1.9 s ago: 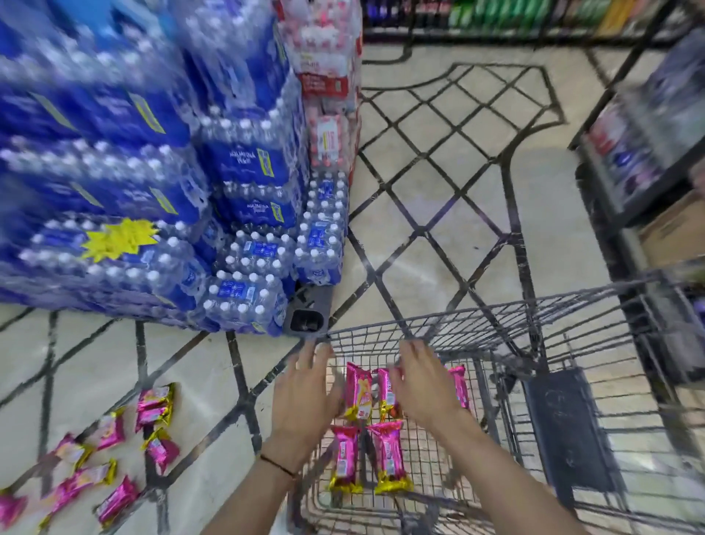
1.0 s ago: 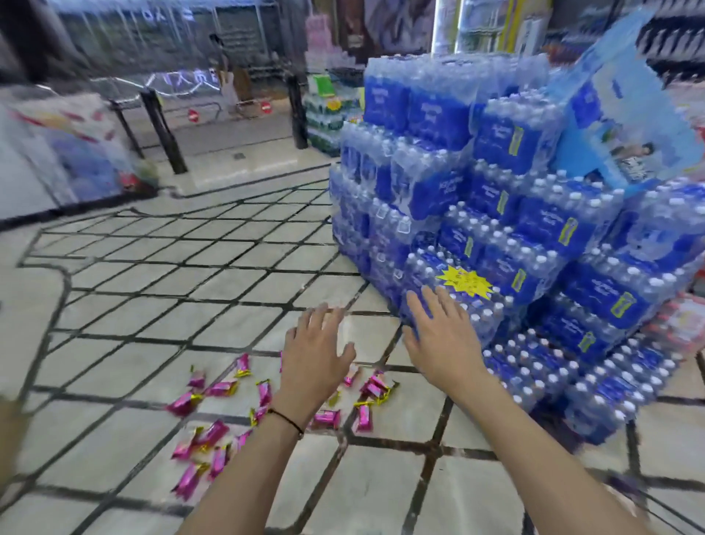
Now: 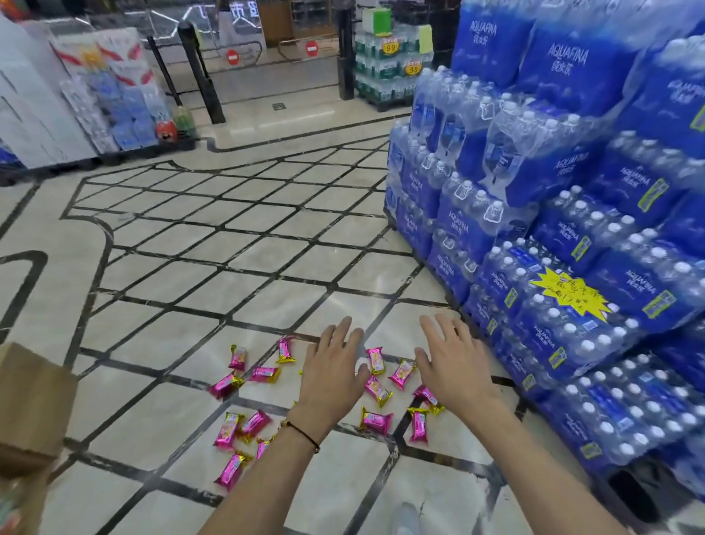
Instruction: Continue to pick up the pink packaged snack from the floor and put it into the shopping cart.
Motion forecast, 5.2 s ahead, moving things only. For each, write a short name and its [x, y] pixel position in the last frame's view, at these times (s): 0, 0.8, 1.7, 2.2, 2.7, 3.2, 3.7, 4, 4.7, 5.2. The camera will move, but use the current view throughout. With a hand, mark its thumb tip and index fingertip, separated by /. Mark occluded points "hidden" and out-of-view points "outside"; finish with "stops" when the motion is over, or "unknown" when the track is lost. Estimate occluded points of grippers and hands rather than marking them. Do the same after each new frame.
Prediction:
pink and gold snack packet: [376, 420] [376, 420] [377, 420] [379, 423] [398, 377] [461, 243] [588, 189] outside hidden outside
pink and gold snack packet: [419, 426] [419, 426] [415, 421] [419, 424] [444, 387] [543, 268] outside outside hidden hidden
left hand: [366, 360]/[361, 328] [375, 352]/[380, 332] [372, 430]/[384, 413] [366, 431]/[384, 412] [398, 382]/[404, 365] [471, 252]/[472, 227] [599, 205]/[603, 149] outside unknown
right hand: [418, 350]/[426, 323] [440, 345]/[445, 330] [409, 417]/[414, 402] [414, 426]/[414, 404] [439, 395]/[439, 371] [515, 285]/[536, 253] outside outside unknown

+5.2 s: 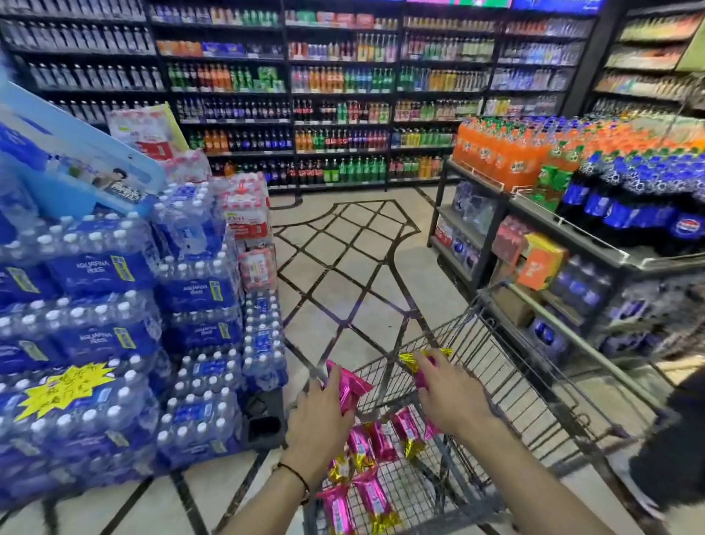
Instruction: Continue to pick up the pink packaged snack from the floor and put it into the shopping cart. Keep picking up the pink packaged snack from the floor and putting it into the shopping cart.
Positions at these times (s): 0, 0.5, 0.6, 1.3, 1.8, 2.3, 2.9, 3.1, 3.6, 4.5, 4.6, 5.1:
pink and gold snack packet: [345, 397] [375, 383] [381, 383] [404, 437] [398, 470] [396, 476] [402, 454] [409, 452] hidden hidden hidden hidden
pink and gold snack packet: [426, 384] [435, 375] [436, 377] [437, 425] [426, 460] [425, 468] [426, 451] [431, 446] hidden hidden hidden hidden
left hand: [354, 401]/[338, 361] [391, 398]/[372, 370] [396, 400]/[376, 373] [412, 443]/[386, 424] [409, 474]/[385, 456] [410, 476]/[386, 458] [403, 446]/[384, 430] [397, 416]/[380, 399] [368, 331]/[355, 318] outside outside unknown
right hand: [424, 385]/[416, 350] [435, 382]/[427, 361] [437, 385]/[428, 364] [443, 433]/[423, 410] [432, 468]/[413, 446] [431, 476]/[411, 450] [423, 449]/[414, 430] [418, 422]/[409, 402] [392, 326]/[382, 311] [168, 449]/[127, 426] [110, 520]/[68, 497] unknown

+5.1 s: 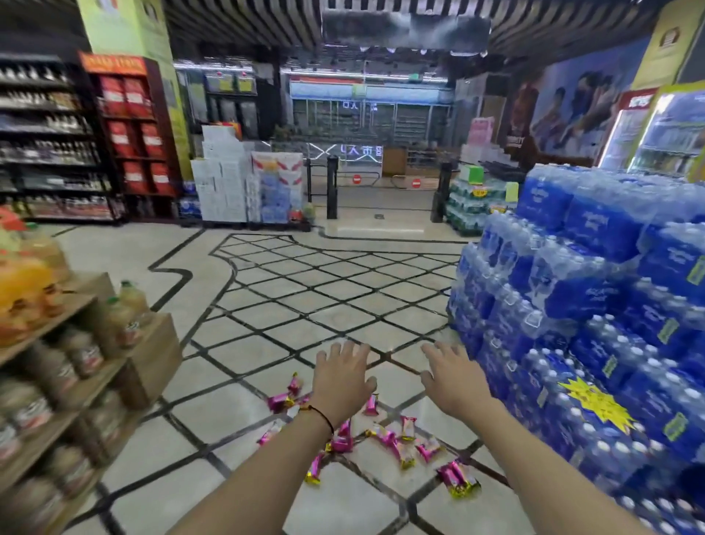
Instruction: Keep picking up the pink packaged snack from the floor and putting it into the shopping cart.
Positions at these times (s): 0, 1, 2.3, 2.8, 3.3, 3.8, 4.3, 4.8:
pink and gold snack packet: [314, 469] [314, 469] [314, 469] [315, 465] [317, 469] [315, 419] [330, 327] [352, 268]
pink and gold snack packet: [340, 445] [340, 445] [340, 445] [337, 443] [339, 449] [343, 410] [358, 326] [384, 274]
left hand: [369, 374]/[359, 346] [314, 316]/[305, 310] [312, 392]/[308, 386] [317, 450]/[311, 443] [314, 458]/[314, 451] [317, 407]/[314, 401] [332, 320]/[330, 314] [355, 260]/[353, 259]
right hand: [420, 366]/[419, 343] [347, 315]/[346, 306] [332, 387]/[329, 381] [333, 439]/[327, 427] [339, 453]/[331, 442] [343, 405]/[338, 394] [354, 320]/[355, 310] [379, 261]/[383, 258]

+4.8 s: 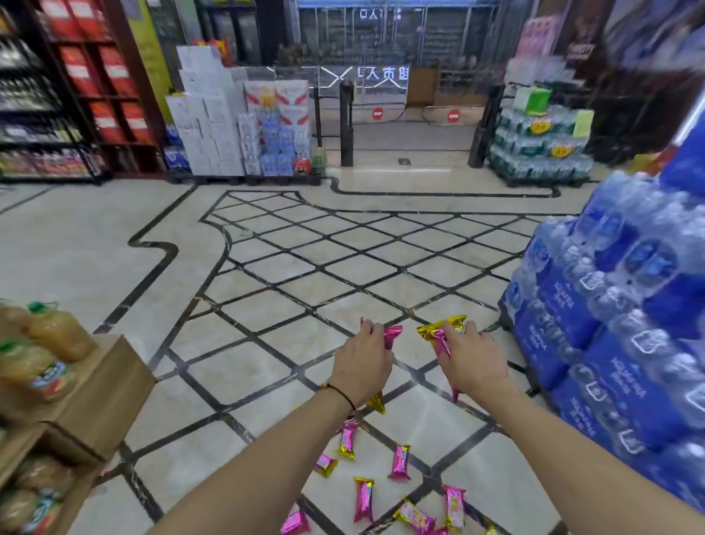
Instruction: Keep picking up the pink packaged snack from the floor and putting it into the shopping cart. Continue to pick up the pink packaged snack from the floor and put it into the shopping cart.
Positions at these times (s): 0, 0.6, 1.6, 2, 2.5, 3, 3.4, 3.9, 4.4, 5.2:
pink and gold snack packet: [379, 359] [465, 381] hidden hidden hidden hidden hidden hidden hidden hidden
pink and gold snack packet: [444, 347] [564, 395] hidden hidden hidden hidden hidden hidden hidden hidden
left hand: [387, 345]/[381, 339] [492, 373]/[481, 356] unknown
right hand: [441, 342]/[448, 327] [566, 392]/[590, 378] unknown

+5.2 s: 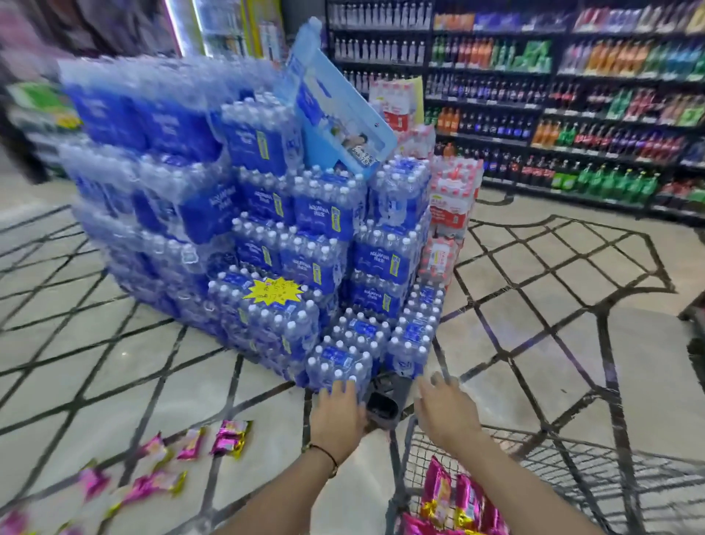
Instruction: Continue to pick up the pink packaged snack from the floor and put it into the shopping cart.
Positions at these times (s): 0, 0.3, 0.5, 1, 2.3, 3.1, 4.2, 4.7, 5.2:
pink and gold snack packet: [165, 482] [165, 482] [165, 482] [165, 482] [165, 482] [165, 482] [160, 482] [149, 470] [107, 405]
pink and gold snack packet: [228, 445] [228, 445] [228, 445] [228, 445] [228, 445] [228, 445] [223, 444] [211, 439] [178, 380]
left hand: [357, 400]/[348, 387] [263, 437]/[251, 418] [170, 500]/[155, 485] outside/[17, 528] [49, 408]/[41, 404] [126, 445]/[122, 445] [168, 473]/[152, 474] [158, 464]/[149, 458] [120, 399]/[111, 391]
right hand: [414, 395]/[414, 378] [336, 397]/[331, 373] [285, 420]/[278, 396] [143, 448]/[139, 422] [124, 359]/[121, 353] [179, 423]/[176, 414] [220, 449]/[208, 442] [208, 445]/[201, 433] [172, 380]/[168, 368]

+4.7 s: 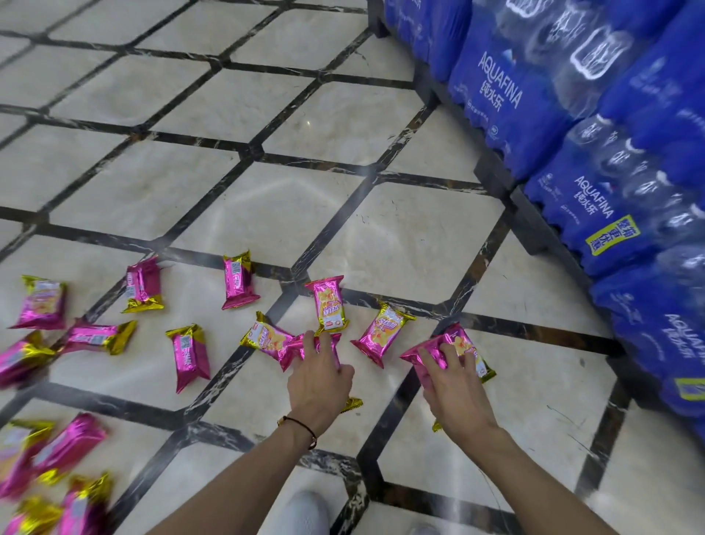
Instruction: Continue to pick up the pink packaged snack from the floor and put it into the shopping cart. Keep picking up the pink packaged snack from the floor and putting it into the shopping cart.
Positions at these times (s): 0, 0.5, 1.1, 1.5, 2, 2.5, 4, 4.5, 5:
pink and gold snack packet: [322, 370] [319, 256] hidden hidden hidden hidden hidden hidden hidden
pink and gold snack packet: [434, 373] [595, 286] hidden hidden hidden hidden hidden hidden hidden
left hand: [340, 370]/[328, 343] [388, 268]/[355, 187] unknown
right hand: [435, 399]/[429, 361] [637, 311]/[625, 223] unknown

